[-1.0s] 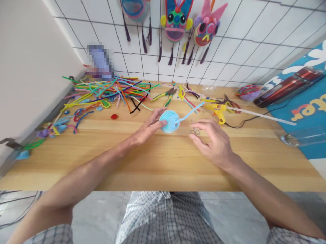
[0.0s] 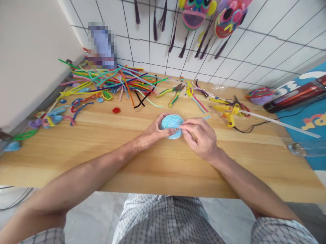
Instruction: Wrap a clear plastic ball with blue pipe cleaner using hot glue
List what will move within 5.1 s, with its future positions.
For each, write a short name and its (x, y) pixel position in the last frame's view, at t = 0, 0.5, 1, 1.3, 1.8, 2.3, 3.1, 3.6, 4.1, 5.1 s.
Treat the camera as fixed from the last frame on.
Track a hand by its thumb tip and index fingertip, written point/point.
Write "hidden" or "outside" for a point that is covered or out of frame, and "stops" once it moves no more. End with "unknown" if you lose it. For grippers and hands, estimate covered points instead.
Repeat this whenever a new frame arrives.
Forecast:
right hand: (185, 130)/(177, 128) (187, 130)/(179, 128) (184, 131)/(177, 129) (184, 130)/(177, 129) (183, 130)/(177, 129) (184, 130)/(178, 129) (183, 130)/(178, 128) (184, 130)/(178, 127) (186, 130)/(181, 129) (183, 132)/(182, 135)

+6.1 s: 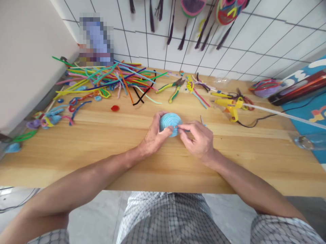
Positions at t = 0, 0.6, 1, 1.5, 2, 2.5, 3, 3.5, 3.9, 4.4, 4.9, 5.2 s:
left hand: (172, 127)/(167, 116) (173, 127)/(170, 114) (173, 127)/(170, 116) (174, 127)/(171, 116) (173, 128)/(173, 116) (174, 128)/(173, 117) (174, 131)/(176, 117) (175, 129)/(176, 117) (173, 127)/(172, 117) (174, 127)/(175, 117) stops

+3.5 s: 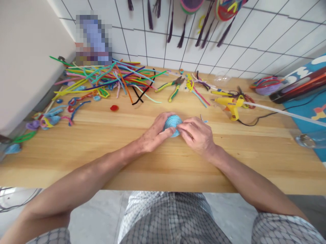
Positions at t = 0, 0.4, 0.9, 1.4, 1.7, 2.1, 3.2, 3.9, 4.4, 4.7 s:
clear plastic ball wrapped in blue pipe cleaner: (173, 125) (171, 125) (172, 125) (172, 126) (171, 126) (170, 124) (171, 124) (171, 123) (169, 123) (166, 118)
left hand: (174, 129)/(176, 116) (173, 126)/(172, 116) (173, 126)/(174, 116) (175, 127)/(175, 118) (174, 129)/(175, 117) (174, 128)/(172, 116) (172, 124)/(171, 114) (173, 126)/(172, 114) (172, 126)/(170, 112) (169, 121)/(163, 108)
right hand: (180, 128)/(176, 129) (180, 128)/(177, 126) (183, 127)/(178, 128) (183, 127)/(178, 128) (182, 127)/(177, 129) (182, 127)/(176, 126) (181, 126)/(175, 127) (182, 127)/(176, 127) (185, 123)/(184, 117) (220, 116)/(222, 112)

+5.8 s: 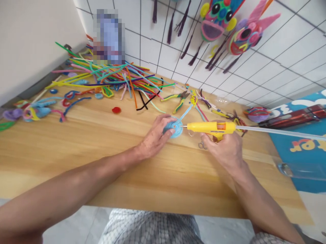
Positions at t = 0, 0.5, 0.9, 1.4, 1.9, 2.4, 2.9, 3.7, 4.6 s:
yellow hot glue gun: (213, 129) (206, 129) (204, 129) (204, 129) (205, 128) (204, 129) (204, 129) (229, 124) (226, 132)
left hand: (173, 130)/(176, 121) (173, 131)/(177, 123) (173, 131)/(177, 124) (174, 131)/(176, 125) (174, 131)/(176, 125) (174, 131)/(176, 124) (174, 131)/(176, 124) (175, 134)/(175, 123) (176, 138)/(176, 123)
right hand: (203, 132)/(208, 129) (202, 133)/(203, 129) (201, 135)/(202, 132) (202, 135)/(204, 137) (202, 135)/(206, 141) (202, 136)/(205, 141) (202, 136)/(205, 141) (216, 128)/(219, 132) (202, 139)/(200, 132)

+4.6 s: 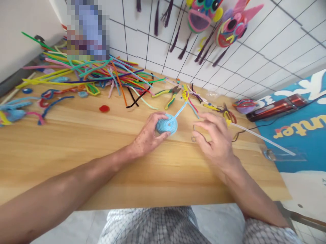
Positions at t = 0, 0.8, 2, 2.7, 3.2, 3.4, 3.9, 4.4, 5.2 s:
right hand: (195, 132)/(192, 126) (174, 123)/(176, 125) (178, 128)/(175, 129) (179, 129)/(174, 131) (179, 130)/(174, 131) (180, 130)/(175, 130) (179, 132)/(174, 134) stops

